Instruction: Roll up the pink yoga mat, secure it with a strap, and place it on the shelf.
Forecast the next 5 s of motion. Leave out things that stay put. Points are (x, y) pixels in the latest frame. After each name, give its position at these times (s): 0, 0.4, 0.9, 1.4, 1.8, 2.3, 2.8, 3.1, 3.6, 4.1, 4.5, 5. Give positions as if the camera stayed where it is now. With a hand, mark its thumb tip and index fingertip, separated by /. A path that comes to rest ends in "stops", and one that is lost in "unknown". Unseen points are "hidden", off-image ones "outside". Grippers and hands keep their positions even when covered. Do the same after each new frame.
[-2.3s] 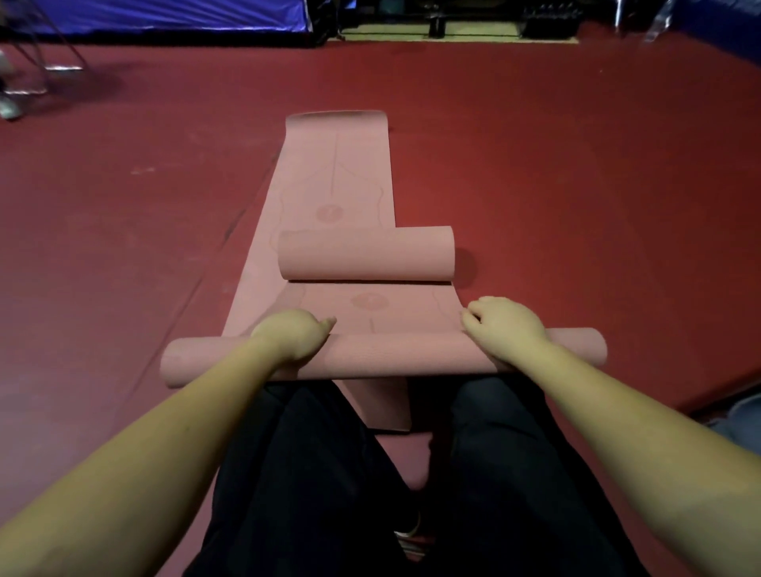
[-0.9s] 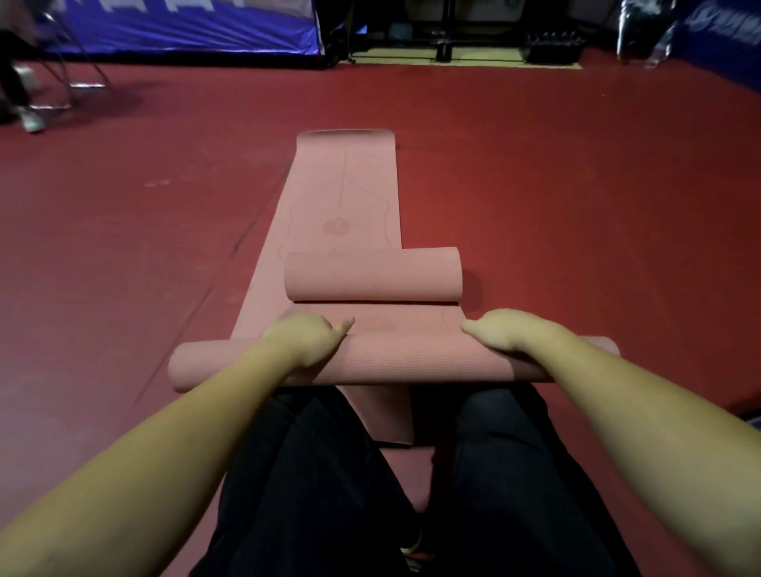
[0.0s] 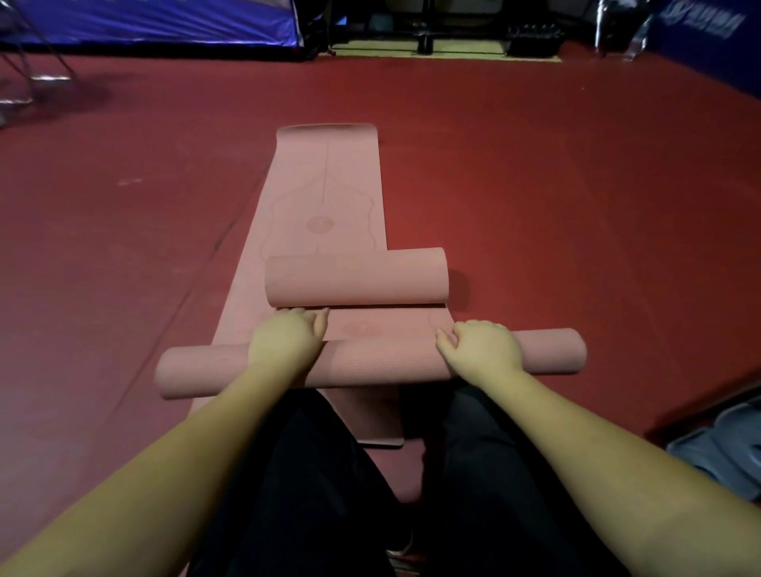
pink yoga mat: (372, 345) (374, 340) (375, 354) (375, 351) (375, 348) (380, 353) (375, 356) (375, 355) (382, 348) (383, 372) (380, 365) (383, 358)
left hand: (322, 310)/(311, 334) (328, 318)/(310, 340) (335, 327)/(311, 337) (338, 333)/(327, 337) (333, 338)/(313, 356) (344, 321)/(318, 344) (346, 330)/(328, 333) (340, 312)/(323, 326) (335, 325)/(316, 348) (334, 329)/(313, 344) (336, 343)/(329, 349) (325, 307)/(314, 331)
right hand: (441, 330)/(461, 342) (440, 315)/(461, 326) (448, 325)/(459, 337) (444, 343)/(466, 354) (439, 322)/(457, 336) (446, 321)/(461, 325) (430, 341)/(454, 348) (431, 339)/(456, 352) (424, 316)/(450, 329) (433, 336)/(447, 342) (424, 346)/(451, 353) (423, 331)/(446, 338)

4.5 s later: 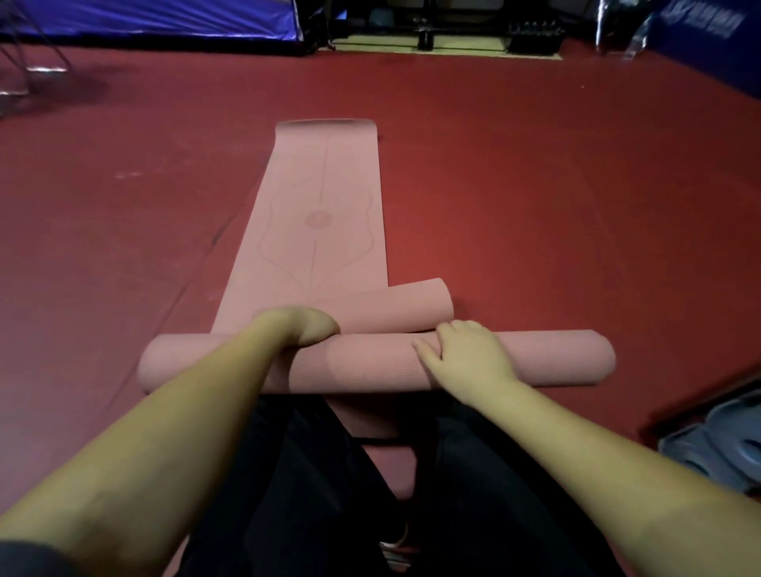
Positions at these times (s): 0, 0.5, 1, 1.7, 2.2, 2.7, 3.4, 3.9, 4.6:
pink yoga mat: (376, 358) (379, 352) (391, 349) (382, 360) (388, 348) (402, 351) (395, 346) (402, 336) (405, 356)
left hand: (333, 336)/(325, 342) (321, 300)/(310, 324) (335, 306)/(317, 326) (341, 330)/(337, 342) (333, 331)/(318, 344) (331, 328)/(308, 332) (346, 303)/(319, 318) (343, 373)/(346, 304) (339, 413)/(343, 325)
right hand: (420, 339)/(446, 347) (419, 324)/(442, 332) (424, 307)/(441, 309) (415, 346)/(438, 348) (410, 315)/(436, 327) (413, 311)/(421, 323) (411, 325)/(437, 325) (410, 295)/(432, 305) (416, 316)/(426, 321)

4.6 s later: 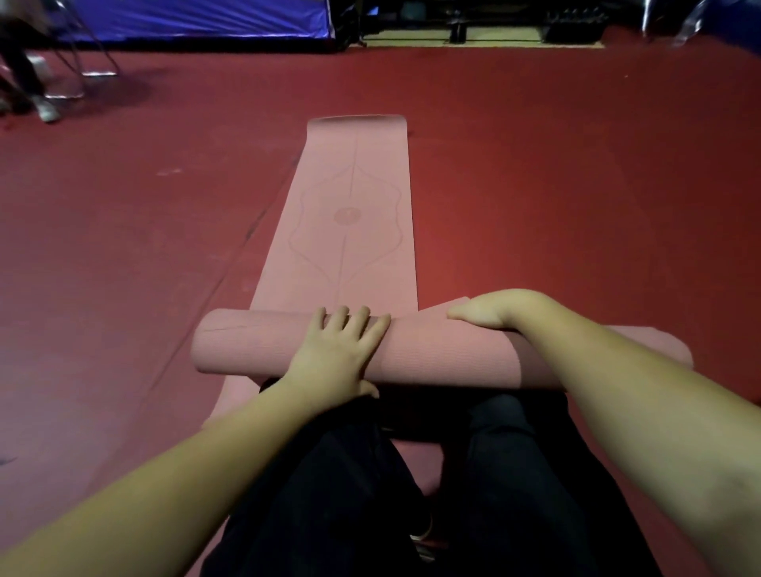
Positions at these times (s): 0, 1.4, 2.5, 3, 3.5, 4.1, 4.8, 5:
pink yoga mat: (438, 351) (436, 336) (426, 345) (435, 334) (436, 366) (426, 345) (436, 336) (440, 337)
left hand: (372, 404)/(377, 318) (375, 369)/(384, 293) (382, 352)/(372, 309) (375, 373)/(370, 296) (378, 398)/(376, 329) (385, 344)/(388, 314) (379, 373)/(369, 296) (382, 372)/(370, 287)
right hand: (450, 312)/(459, 317) (452, 292)/(477, 305) (437, 312)/(464, 316) (441, 290)/(469, 304) (438, 319)/(454, 328) (437, 308)/(459, 315) (438, 290)/(461, 295) (438, 282)/(449, 292)

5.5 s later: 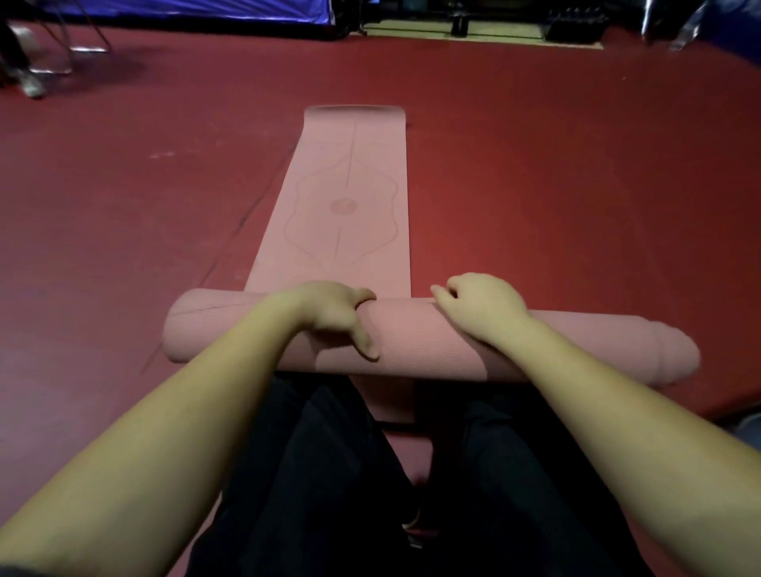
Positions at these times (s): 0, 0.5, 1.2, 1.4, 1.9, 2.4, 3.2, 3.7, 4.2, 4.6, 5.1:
left hand: (372, 357)/(373, 303) (390, 321)/(381, 293) (377, 367)/(371, 282) (381, 378)/(376, 289) (378, 354)/(380, 305) (390, 321)/(380, 293) (371, 380)/(371, 293) (378, 372)/(382, 298) (384, 336)/(380, 290) (361, 391)/(363, 307) (379, 387)/(374, 300)
right hand: (434, 285)/(454, 305) (429, 286)/(450, 302) (436, 273)/(447, 280) (435, 287)/(441, 301) (433, 290)/(451, 308) (427, 287)/(447, 299) (436, 282)/(443, 298) (431, 286)/(446, 302) (419, 286)/(436, 295) (421, 279)/(443, 295) (429, 283)/(447, 290)

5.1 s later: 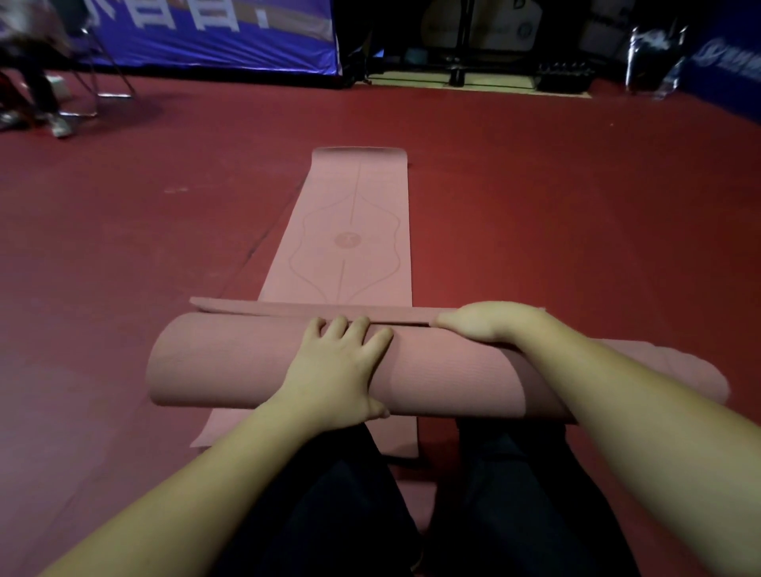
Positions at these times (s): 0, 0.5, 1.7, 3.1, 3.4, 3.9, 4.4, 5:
pink yoga mat: (433, 370) (421, 368) (430, 376) (417, 351) (429, 344) (396, 242) (501, 266) (507, 320)
left hand: (384, 414)/(379, 330) (387, 398)/(386, 323) (390, 422)/(381, 336) (384, 285)/(368, 308) (381, 375)/(395, 393) (350, 258)/(381, 255) (452, 224)/(467, 235) (504, 196)/(504, 215)
right hand: (431, 315)/(448, 321) (419, 321)/(430, 332) (424, 321)/(442, 324) (406, 310)/(425, 318) (413, 299)/(436, 317) (456, 226)/(454, 241) (541, 250)/(512, 264) (581, 222)/(525, 239)

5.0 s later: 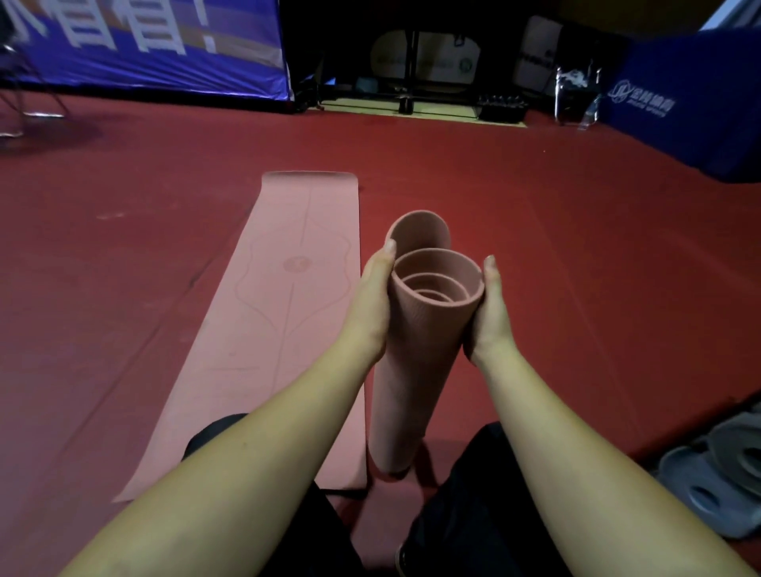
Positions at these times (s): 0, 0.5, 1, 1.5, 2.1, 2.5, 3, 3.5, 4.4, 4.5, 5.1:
pink yoga mat: (419, 351) (417, 349) (418, 349) (422, 341) (418, 368) (423, 357) (426, 355) (424, 360) (423, 353) (420, 359) (418, 368)
left hand: (401, 236)/(413, 250) (402, 252)/(421, 264) (400, 242)/(421, 251) (407, 238)/(409, 235) (402, 288)/(408, 289) (421, 308)/(407, 289) (404, 264)/(407, 262) (406, 301)/(401, 290) (391, 272)/(398, 253) (398, 294)/(410, 275) (418, 312)/(398, 298)
right hand: (479, 256)/(437, 270) (460, 273)/(440, 275) (460, 260)/(435, 269) (466, 256)/(449, 255) (451, 300)/(440, 300) (448, 256)/(440, 262) (473, 260)/(455, 268) (456, 289)/(440, 292) (469, 276)/(448, 283) (466, 290)/(451, 290) (451, 306)/(447, 298)

